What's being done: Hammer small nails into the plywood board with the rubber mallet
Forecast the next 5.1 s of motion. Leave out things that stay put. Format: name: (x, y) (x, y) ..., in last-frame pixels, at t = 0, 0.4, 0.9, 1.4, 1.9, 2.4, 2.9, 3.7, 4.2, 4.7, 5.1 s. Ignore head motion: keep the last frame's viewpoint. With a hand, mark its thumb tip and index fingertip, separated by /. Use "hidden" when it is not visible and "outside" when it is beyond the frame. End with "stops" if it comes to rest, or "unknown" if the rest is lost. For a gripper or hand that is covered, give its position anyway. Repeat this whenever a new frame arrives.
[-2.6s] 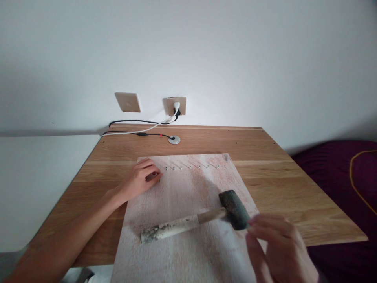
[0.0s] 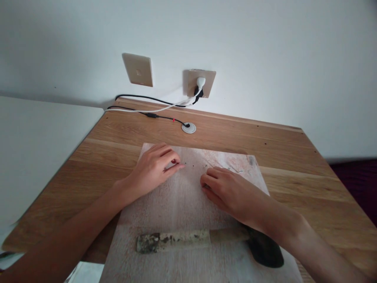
small metal nail: (176, 163) (176, 174) (167, 188) stops
small metal nail: (186, 164) (186, 164) (186, 164) (188, 164) (189, 174) (190, 184) (191, 196) (196, 213) stops
small metal nail: (207, 166) (207, 166) (207, 166) (207, 166) (207, 166) (207, 166) (207, 166) (207, 165) (202, 173) (195, 183) (189, 211)
left hand: (182, 164)/(175, 166) (185, 174)/(178, 177) (175, 166)/(182, 164) (183, 165)/(186, 169) (182, 160)/(185, 167) (196, 174)/(186, 172) (191, 192)/(183, 189) (199, 165)/(210, 171) (212, 166)/(207, 165) (196, 185)/(187, 180) (215, 166)/(223, 166)
right hand: (204, 186)/(204, 194) (204, 190)/(205, 200) (204, 196)/(205, 208) (214, 200)/(212, 215) (217, 211)/(213, 218) (222, 205)/(222, 219) (220, 205)/(220, 214) (225, 206)/(215, 215) (225, 205)/(225, 214) (231, 202)/(220, 213) (232, 206)/(217, 212)

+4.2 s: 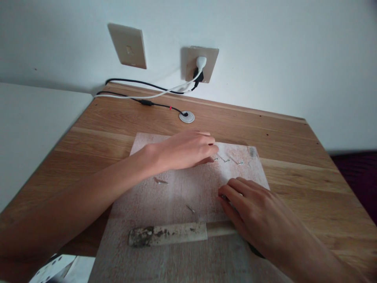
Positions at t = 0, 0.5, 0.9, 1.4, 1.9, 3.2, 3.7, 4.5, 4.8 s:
small metal nail: (199, 165) (192, 175) (185, 204) stops
small metal nail: (216, 159) (216, 159) (216, 159) (207, 163) (198, 167) (204, 186) stops
small metal nail: (227, 160) (227, 160) (227, 160) (227, 160) (227, 160) (227, 159) (229, 161) (202, 190) (197, 188)
left hand: (211, 157)/(205, 157) (193, 177)/(184, 172) (214, 157)/(223, 158) (220, 158)/(216, 162) (196, 167)/(187, 168) unknown
right hand: (223, 197)/(223, 207) (230, 195)/(218, 206) (231, 199)/(215, 205) (227, 193)/(225, 204) (215, 193)/(216, 202) (228, 159)/(232, 169) (232, 161)/(230, 167) (204, 192)/(205, 203) (216, 178)/(212, 187)

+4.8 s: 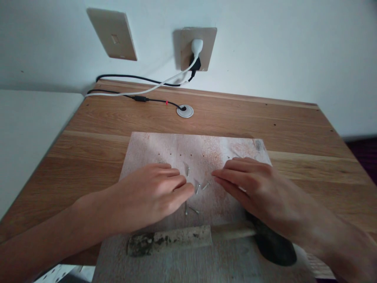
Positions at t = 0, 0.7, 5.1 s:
left hand: (183, 189)/(179, 199) (189, 187)/(184, 196) (198, 210)/(203, 211)
right hand: (219, 177)/(215, 187) (249, 157)/(251, 165) unknown

